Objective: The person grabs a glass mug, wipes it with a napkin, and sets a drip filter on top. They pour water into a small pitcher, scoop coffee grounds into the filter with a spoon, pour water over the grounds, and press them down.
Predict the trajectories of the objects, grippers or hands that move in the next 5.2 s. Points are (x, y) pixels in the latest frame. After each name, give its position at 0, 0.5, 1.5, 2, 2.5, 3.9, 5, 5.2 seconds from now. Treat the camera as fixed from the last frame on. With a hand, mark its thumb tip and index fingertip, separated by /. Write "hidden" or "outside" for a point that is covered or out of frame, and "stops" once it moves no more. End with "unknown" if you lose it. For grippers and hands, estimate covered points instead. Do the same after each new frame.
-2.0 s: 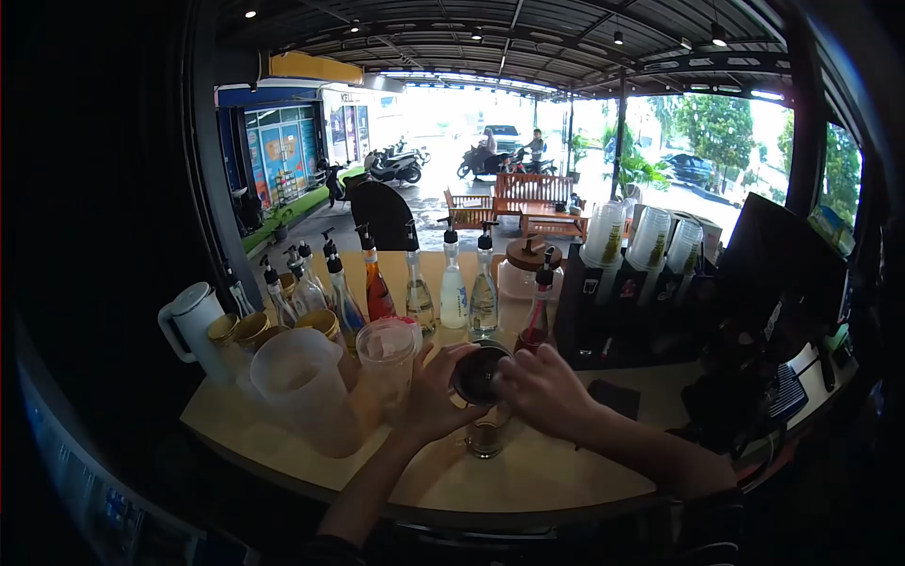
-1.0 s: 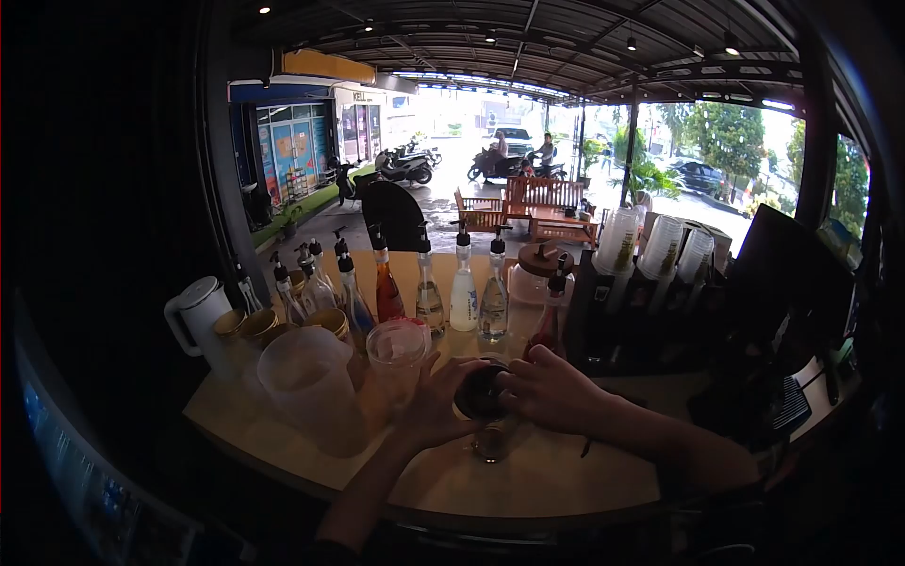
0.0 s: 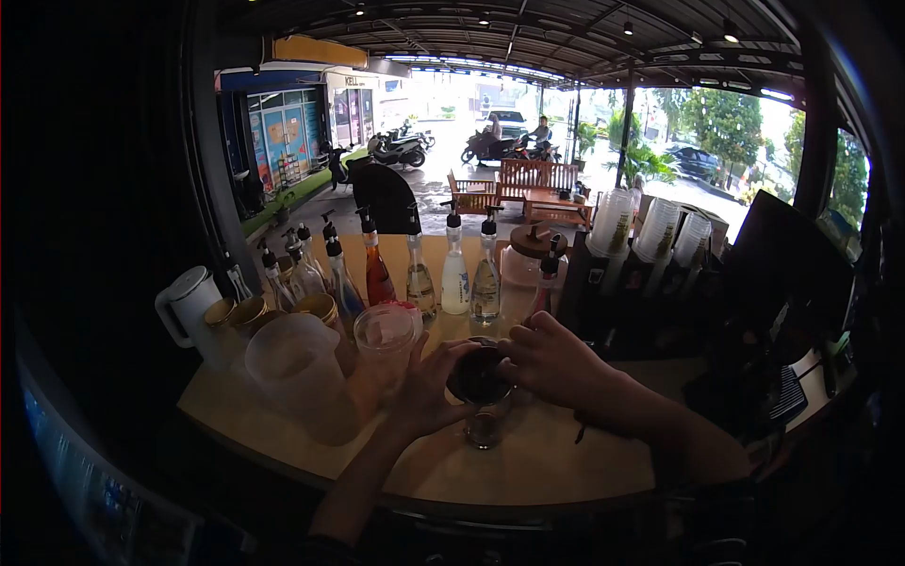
metal drip coffee filter: (479, 375) (480, 378) (480, 372) (480, 377) (479, 381) (491, 393) stops
metal spoon: hidden hidden hidden hidden (520, 369) (461, 348) (458, 371) (459, 372)
small steel pitcher: hidden hidden hidden hidden (527, 379) (527, 379) (550, 348) (542, 347)
left hand: (485, 406)/(476, 346) (488, 410)/(479, 348) (486, 406)/(478, 344) (489, 413)/(477, 349) (488, 406)/(463, 352) (477, 359)/(473, 354) (457, 373)/(460, 371) (459, 375)/(462, 371)
right hand: (516, 377)/(510, 373) (510, 387)/(506, 383) (519, 386)/(512, 379) (518, 388)/(511, 383) (549, 375)/(547, 372) (557, 372)/(557, 368) (576, 324)/(588, 329) (560, 326)/(575, 325)

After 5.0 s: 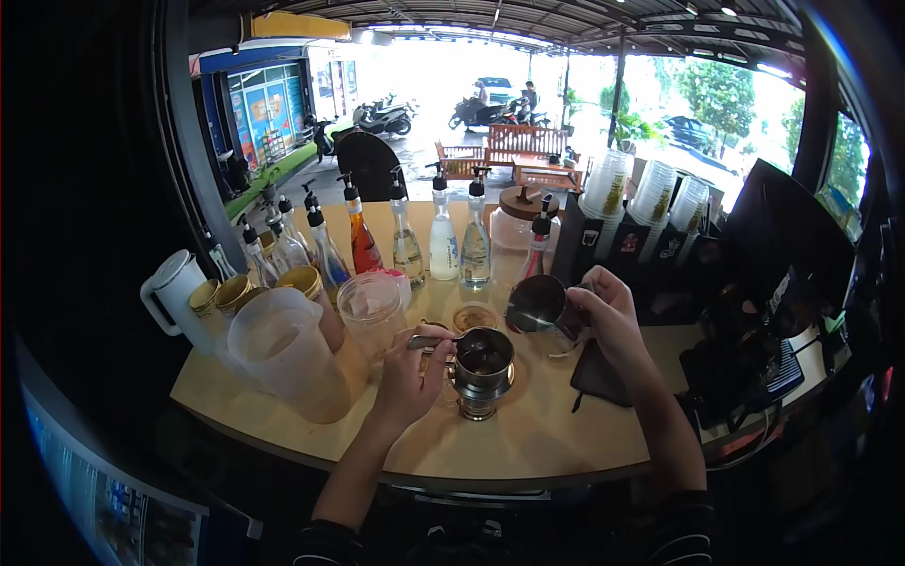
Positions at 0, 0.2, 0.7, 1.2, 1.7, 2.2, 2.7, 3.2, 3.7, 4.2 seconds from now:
small steel pitcher: (544, 314) (536, 313) (526, 314) (525, 314) (526, 314) (517, 311) (525, 307) (540, 313) (540, 309) (532, 351)
right hand: (571, 288)/(585, 293) (555, 290)/(571, 289) (535, 293)/(555, 289) (531, 296)/(550, 289) (532, 298)/(555, 292) (524, 292)/(543, 286) (532, 284)/(550, 281) (547, 292)/(565, 285) (557, 284)/(573, 287) (551, 333)/(563, 338)

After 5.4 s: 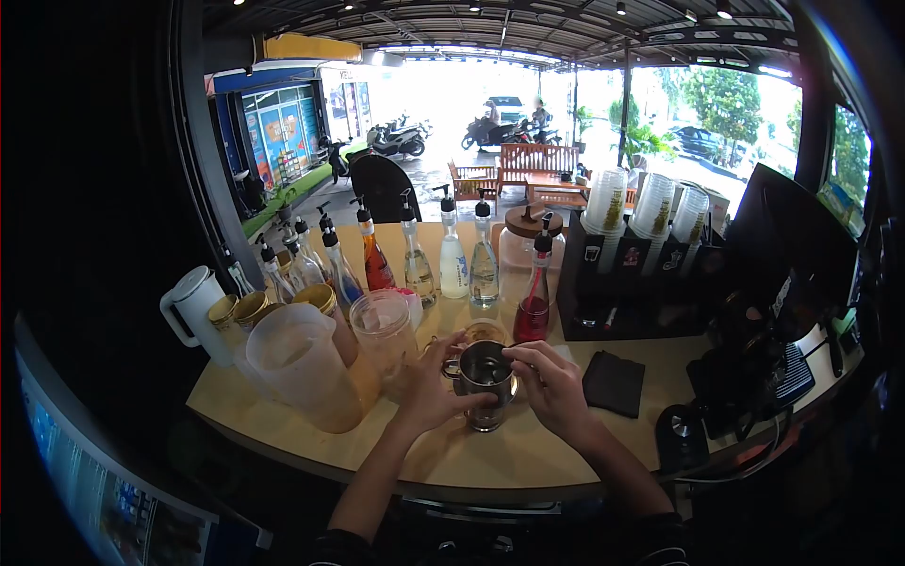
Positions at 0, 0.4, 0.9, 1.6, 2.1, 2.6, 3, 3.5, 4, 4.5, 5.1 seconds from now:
metal drip coffee filter: (484, 372) (482, 373) (483, 372) (485, 372) (485, 372) (483, 371) (480, 367) (482, 357) (486, 359) (479, 354) (479, 349)
metal spoon: (509, 361) (488, 361) (497, 360) (497, 358) (499, 372) (493, 368) (495, 365) (503, 351) (499, 341) stops
left hand: (495, 394)/(472, 342) (491, 398)/(468, 351) (492, 399)/(468, 352) (491, 400)/(466, 353) (490, 401)/(466, 351) (492, 399)/(465, 351) (502, 394)/(470, 344) (485, 391)/(472, 327) (487, 390)/(482, 328) (491, 383)/(458, 328) (488, 380)/(464, 323)
right hand: (511, 370)/(504, 348) (494, 384)/(488, 368) (500, 379)/(499, 369) (508, 369)/(504, 359) (510, 389)/(507, 370) (500, 381)/(499, 368) (515, 358)/(506, 360) (529, 342)/(515, 334) (505, 331)/(505, 332) (507, 317)/(501, 329) (517, 311)/(512, 322)

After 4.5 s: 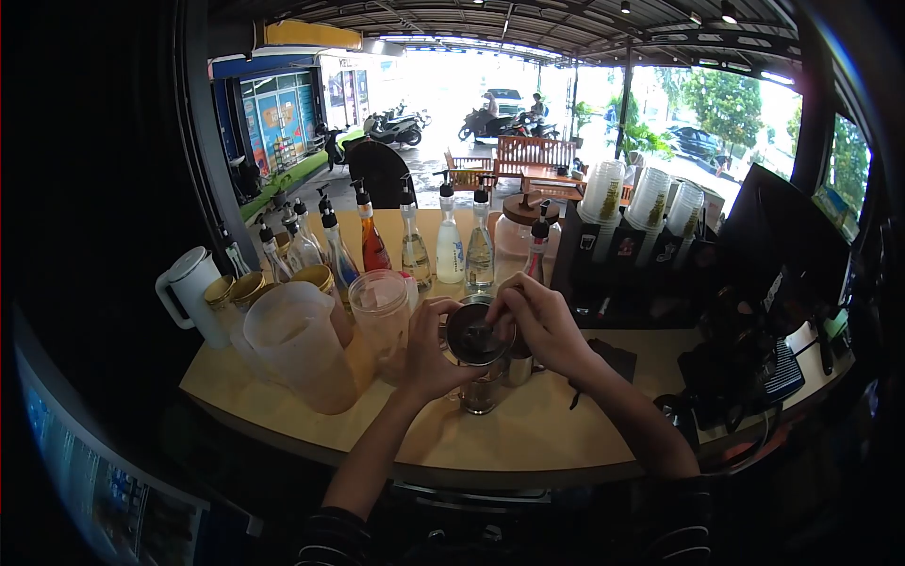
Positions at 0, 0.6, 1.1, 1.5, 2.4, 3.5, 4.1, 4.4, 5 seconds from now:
metal spoon: (489, 327) (495, 324) (493, 328) (492, 332) hidden (531, 412) stops
small steel pitcher: (519, 364) (519, 364) (519, 364) (519, 364) (519, 364) (519, 364) (546, 336) (543, 330) (531, 318)
left hand: (488, 363)/(457, 307) (485, 359)/(463, 301) (481, 368)/(480, 312) (479, 367)/(482, 307) (493, 361)/(460, 307) (488, 368)/(472, 307) (474, 364)/(465, 308) (469, 360)/(461, 310) (483, 365)/(472, 308)
right hand: (506, 295)/(500, 307) (516, 289)/(511, 300) (486, 312)/(496, 307) (498, 314)/(499, 320) (556, 406)/(561, 402) (544, 359)/(545, 354) (577, 324)/(582, 331) (567, 309)/(580, 312) (541, 303)/(558, 302)

